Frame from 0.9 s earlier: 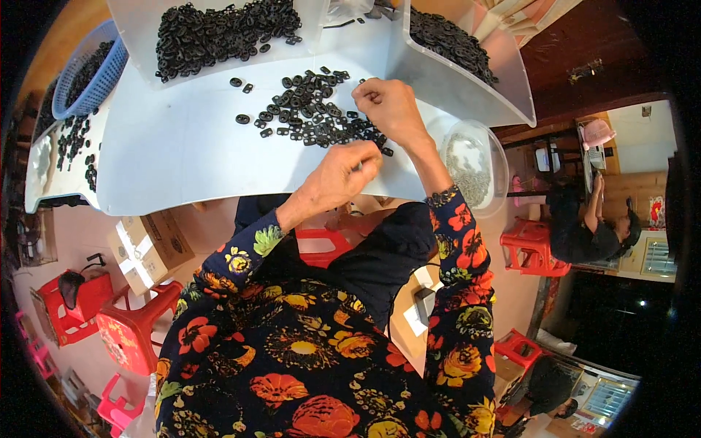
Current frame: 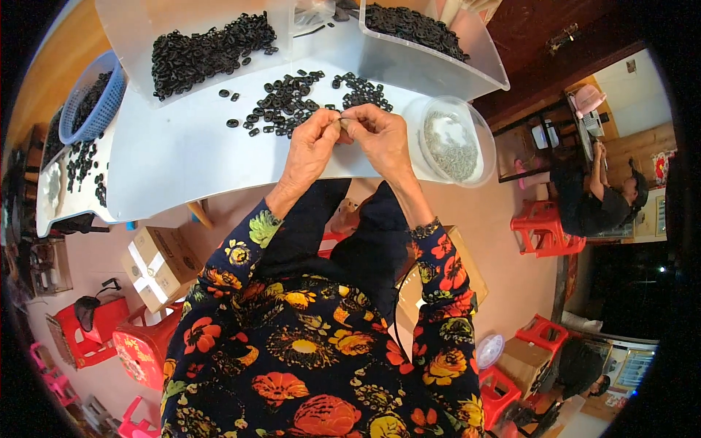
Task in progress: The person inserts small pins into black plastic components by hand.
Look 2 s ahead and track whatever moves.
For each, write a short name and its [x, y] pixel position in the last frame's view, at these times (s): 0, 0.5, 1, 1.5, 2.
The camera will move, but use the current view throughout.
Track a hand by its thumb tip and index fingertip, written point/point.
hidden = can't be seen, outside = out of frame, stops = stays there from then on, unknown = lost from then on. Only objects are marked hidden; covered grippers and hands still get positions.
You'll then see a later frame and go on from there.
small black plastic component: [341, 118] [336, 122] [345, 122] [348, 130] [340, 142]
left hand: [338, 122]/[344, 125] [329, 119]/[340, 115] [339, 127]/[345, 120] [341, 131]/[346, 128] [338, 142]/[343, 141]
right hand: [350, 120]/[346, 118] [344, 126]/[341, 121] [352, 128]/[355, 125] [364, 134]/[363, 133] [466, 141]/[465, 136]

